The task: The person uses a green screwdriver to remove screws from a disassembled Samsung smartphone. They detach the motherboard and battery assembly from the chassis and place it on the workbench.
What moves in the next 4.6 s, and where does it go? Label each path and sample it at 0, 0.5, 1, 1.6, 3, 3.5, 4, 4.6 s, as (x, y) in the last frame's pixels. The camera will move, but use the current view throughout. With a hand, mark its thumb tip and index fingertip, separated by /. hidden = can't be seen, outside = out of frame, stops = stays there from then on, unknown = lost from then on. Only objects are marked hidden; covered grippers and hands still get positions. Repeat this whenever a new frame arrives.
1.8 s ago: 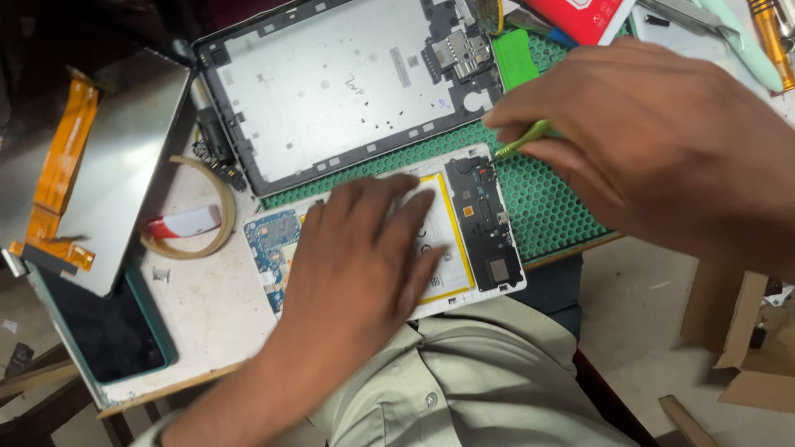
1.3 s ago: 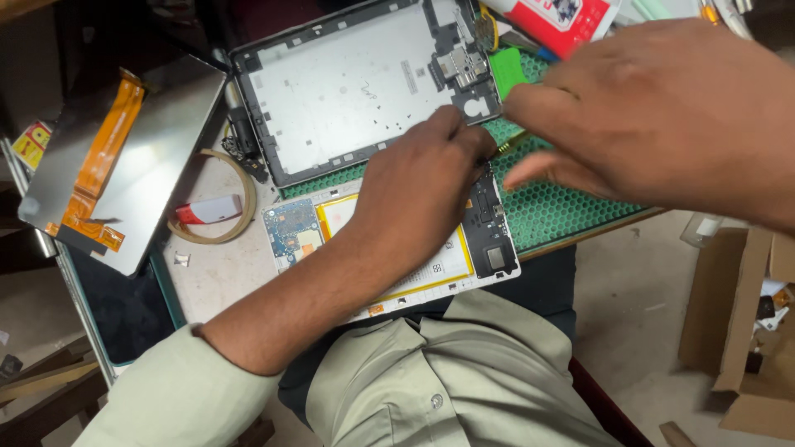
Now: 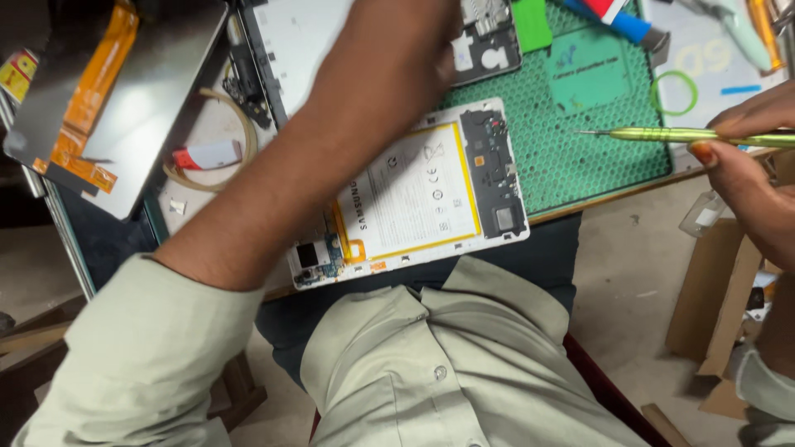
green screwdriver: (696, 135) (581, 162) (564, 159) (520, 186) (600, 137) (604, 186) (550, 225) (544, 227)
left hand: (453, 40)/(464, 14) (422, 52)/(425, 22) (442, 185)/(454, 153) (466, 210)/(468, 188) (474, 200)/(461, 187) unknown
right hand: (663, 165)/(675, 146) (594, 163)/(580, 149) (545, 163)/(556, 142) (542, 219)/(514, 195) (632, 158)/(615, 142) (612, 205)/(610, 174) (560, 239)/(570, 226) (559, 244)/(565, 227)

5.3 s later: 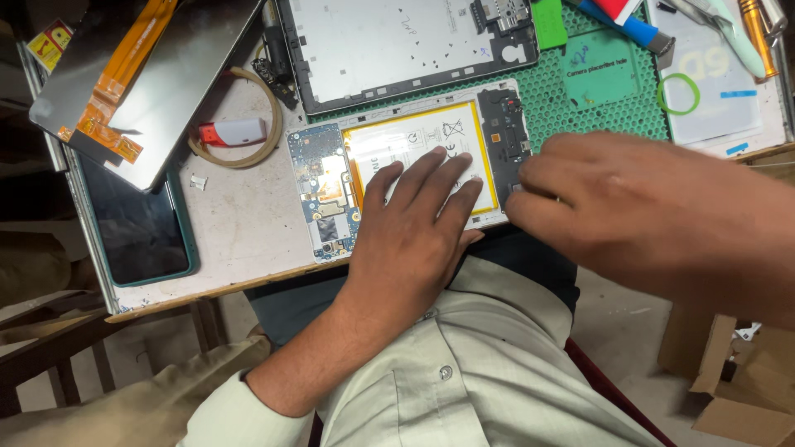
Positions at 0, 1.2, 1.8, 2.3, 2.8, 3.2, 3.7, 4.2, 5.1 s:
green screwdriver: hidden (550, 200) (619, 151) (596, 200) (588, 204) (581, 204) (612, 203) (574, 205) (619, 164)
left hand: (476, 240)/(476, 184) (488, 219)/(491, 210) (494, 205)/(491, 192) (400, 28)/(391, 7) (401, 35)/(401, 0) (495, 167)/(501, 143) (518, 214)/(518, 210) (509, 217)/(511, 210) (521, 206)/(516, 190)
right hand: (583, 237)/(552, 213) (564, 231)/(575, 197) (630, 184)/(638, 163) (599, 219)/(625, 209) (596, 228)/(617, 218) (590, 231)/(607, 209) (583, 238)/(587, 206) (590, 238)/(605, 206) (635, 188)/(636, 164)

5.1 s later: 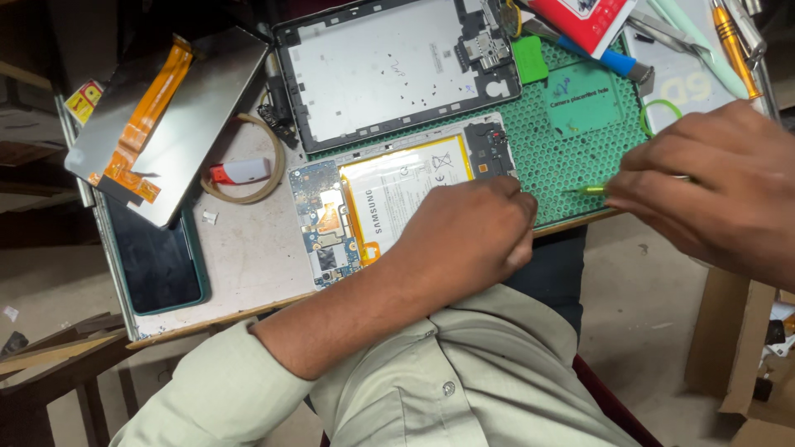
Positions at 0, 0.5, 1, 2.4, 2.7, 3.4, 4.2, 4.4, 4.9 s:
green screwdriver: (606, 189) (615, 163) (618, 146) (597, 119) (627, 118) (616, 104) (575, 108) (573, 106) (522, 101)
left hand: (511, 232)/(507, 217) (362, 58)/(359, 51) (345, 61)/(351, 37) (405, 286)/(395, 172) (402, 281)/(393, 197) (400, 284)/(391, 224) (399, 282)/(395, 218) (400, 281)/(396, 214) (403, 287)/(393, 221)
right hand: (624, 212)/(622, 190) (580, 187)/(650, 117) (561, 178)/(667, 85) (546, 147)/(649, 64) (566, 148)/(676, 71) (552, 131)/(681, 50) (527, 130)/(634, 56) (524, 132)/(636, 54) (498, 133)/(532, 68)

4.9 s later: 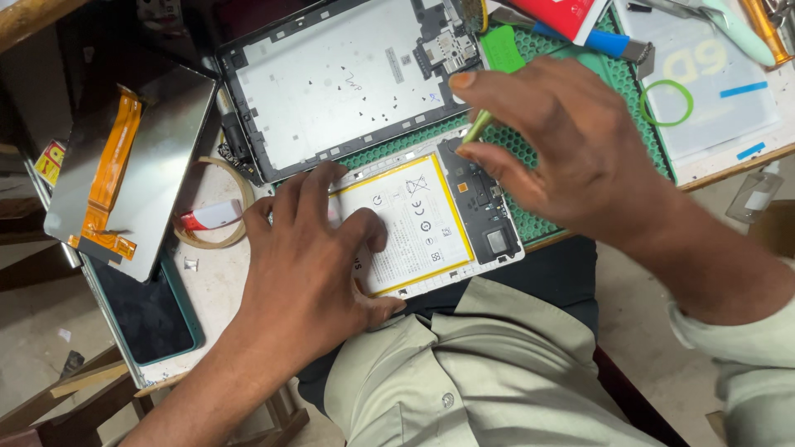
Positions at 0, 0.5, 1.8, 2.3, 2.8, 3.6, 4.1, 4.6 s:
green screwdriver: (481, 122) (465, 141) (483, 97) (512, 117) (562, 116) (653, 124) (597, 146) (582, 160)
Samsung motherboard and battery assembly: (385, 226) (389, 225) (387, 242) (391, 241) (391, 242) (388, 231) stops
left hand: (391, 315)/(371, 250) (392, 305)/(371, 216) (433, 183)/(434, 152) (453, 150)/(453, 138) (448, 142)/(452, 132) (345, 101)/(344, 56) (427, 300)/(397, 167) (416, 306)/(394, 211)
right hand: (464, 153)/(480, 91) (490, 145)/(504, 102) (488, 141)/(469, 117) (517, 160)/(525, 121) (566, 144)/(598, 109) (630, 129)/(655, 116) (604, 152)/(607, 127) (567, 162)/(584, 145)

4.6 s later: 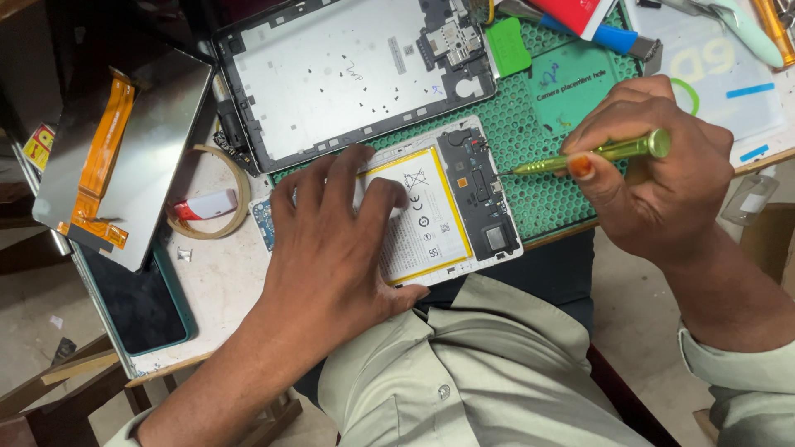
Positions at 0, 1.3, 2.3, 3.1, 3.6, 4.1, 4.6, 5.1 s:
green screwdriver: (586, 156) (522, 137) (512, 162) (569, 129) (620, 114) (619, 123) (588, 99) (549, 91)
left hand: (413, 301)/(394, 204) (439, 250)/(425, 181) (478, 180)/(477, 173) (484, 172)/(478, 164) (394, 76)/(384, 68) (365, 121)/(352, 60) (414, 297)/(394, 168) (409, 295)/(391, 188)
right hand: (572, 158)/(588, 141) (537, 192)/(497, 148) (564, 173)/(610, 137) (625, 148)/(588, 142) (594, 139)/(619, 71) (601, 145)/(657, 60) (547, 117)/(651, 26) (509, 105)/(593, 20)

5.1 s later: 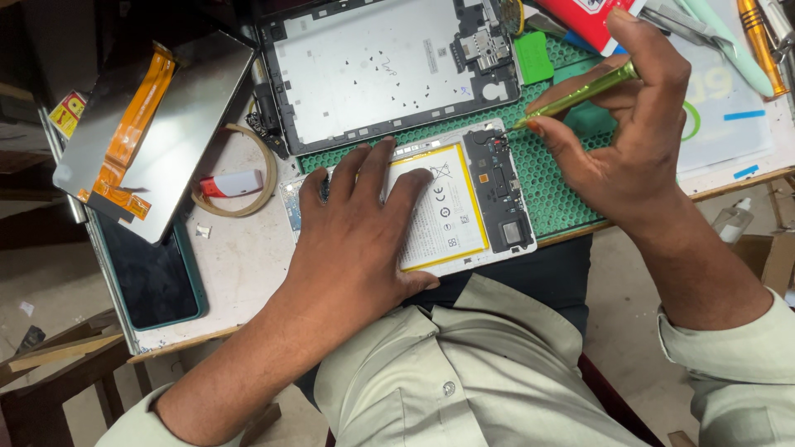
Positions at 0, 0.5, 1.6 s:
green screwdriver: (574, 98) (575, 97) (536, 94)
left hand: (420, 287)/(413, 180) (419, 288)/(412, 184) (461, 260)/(446, 152)
right hand: (532, 111)/(623, 35) (533, 114)/(621, 29) (520, 126)/(547, 47)

